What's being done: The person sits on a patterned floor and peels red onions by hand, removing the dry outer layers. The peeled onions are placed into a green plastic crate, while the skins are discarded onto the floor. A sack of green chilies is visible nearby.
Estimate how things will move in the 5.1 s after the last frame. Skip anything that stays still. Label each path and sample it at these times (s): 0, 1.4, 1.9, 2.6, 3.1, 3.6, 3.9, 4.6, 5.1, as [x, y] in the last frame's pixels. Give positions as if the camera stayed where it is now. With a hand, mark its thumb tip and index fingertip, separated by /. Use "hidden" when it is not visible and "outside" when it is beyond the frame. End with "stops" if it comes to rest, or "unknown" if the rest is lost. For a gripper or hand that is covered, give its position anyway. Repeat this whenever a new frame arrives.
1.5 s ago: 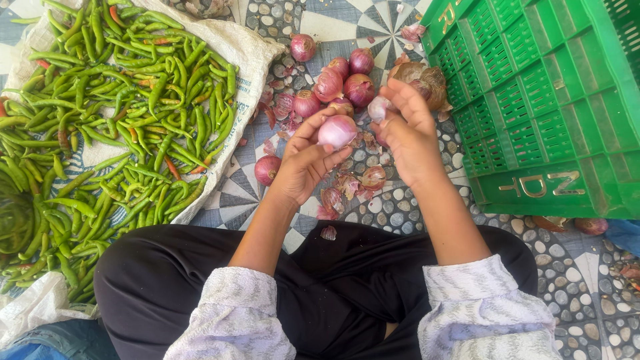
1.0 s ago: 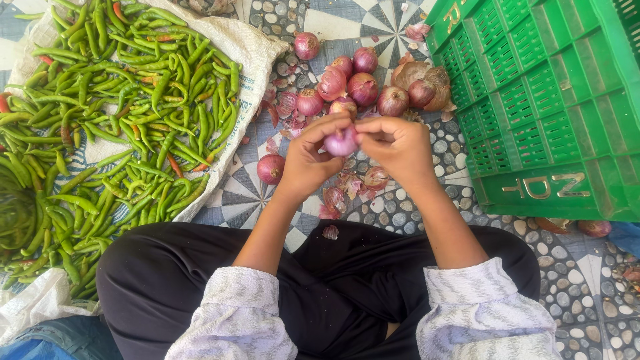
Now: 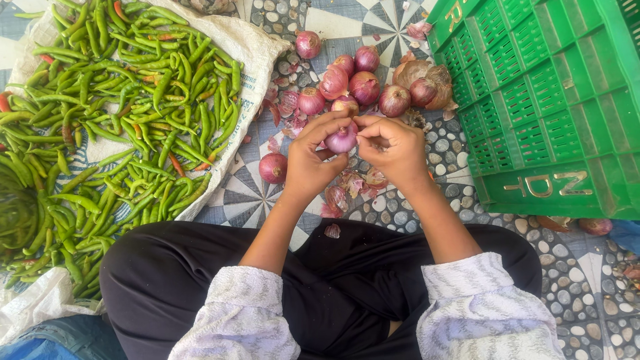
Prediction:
left hand: [346, 155]/[351, 120] [345, 154]/[333, 113] [324, 136]/[336, 111] [334, 148]/[330, 107] [347, 158]/[335, 99] [352, 152]/[334, 106] [354, 156]/[344, 112] stops
right hand: [360, 137]/[361, 132] [361, 140]/[365, 127] [385, 119]/[383, 111] [356, 129]/[355, 120] [358, 135]/[355, 127] [358, 136]/[355, 117] [366, 134]/[362, 119] [368, 139]/[362, 120] [371, 138]/[364, 118]

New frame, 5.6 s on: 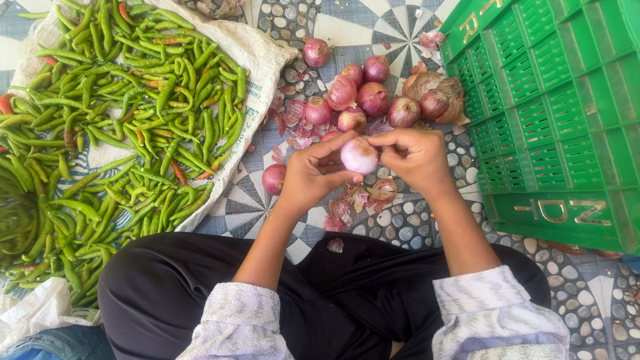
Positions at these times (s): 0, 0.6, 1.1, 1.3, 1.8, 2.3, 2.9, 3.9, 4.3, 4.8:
partly peeled pale purple onion: [359, 156] [348, 143] [360, 151] [352, 143] [338, 141] [339, 138] [316, 135] [339, 138] [340, 138] [339, 144]
left hand: [359, 178]/[353, 132] [353, 166]/[340, 123] [357, 176]/[350, 129] [347, 161]/[344, 122] [341, 149]/[342, 127] [317, 131]/[343, 140] [293, 127]/[328, 135] [322, 134]/[336, 131] [325, 136]/[336, 130] [312, 130]/[346, 133]
right hand: [381, 147]/[374, 137] [369, 145]/[370, 139] [394, 128]/[394, 127] [396, 127]/[391, 117] [365, 145]/[367, 136] [375, 133]/[366, 132] [365, 155]/[355, 155] [354, 151]/[357, 131] [358, 150]/[361, 130] [368, 138]/[367, 121]

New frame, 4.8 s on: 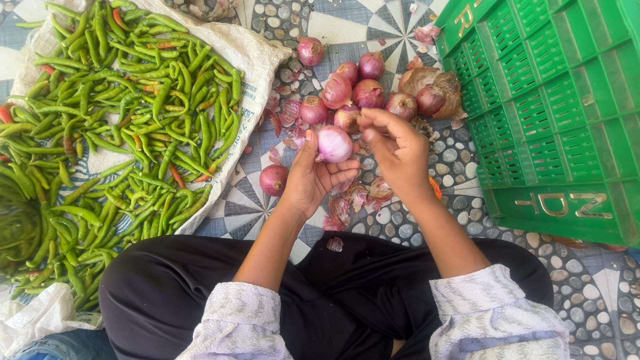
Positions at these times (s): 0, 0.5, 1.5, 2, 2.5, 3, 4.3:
partly peeled pale purple onion: [334, 144] [326, 151] [329, 153] [328, 152] [330, 154] [325, 150] [321, 158]
left hand: [306, 131]/[341, 132] [302, 132]/[333, 136] [306, 134]/[335, 142] [302, 134]/[338, 149] [305, 136]/[341, 158] [298, 133]/[338, 150] [308, 138]/[331, 139]
right hand: [362, 137]/[360, 120] [343, 162]/[344, 145] [346, 158]/[349, 149] [343, 160]/[343, 146] [344, 157]/[347, 149] [343, 156]/[342, 143] [339, 180]/[344, 172]

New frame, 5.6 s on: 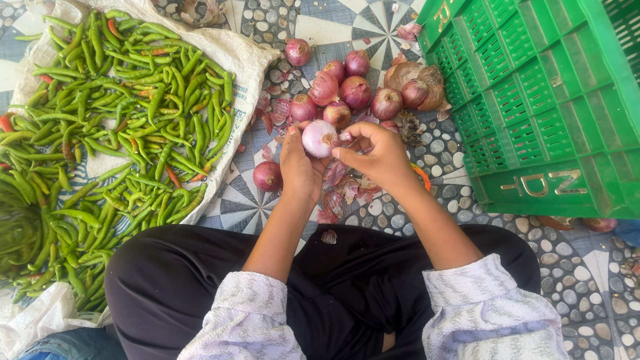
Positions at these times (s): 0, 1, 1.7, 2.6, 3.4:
partly peeled pale purple onion: [319, 138] [318, 143] [327, 144] [338, 136] [322, 131]
left hand: [290, 129]/[308, 125] [286, 126]/[312, 124] [303, 123]/[327, 128] [347, 153]/[333, 113] [321, 132]/[322, 117]
right hand: [339, 152]/[343, 141] [345, 138]/[347, 116] [352, 139]/[353, 140] [356, 133]/[350, 129] [346, 139]/[350, 113]

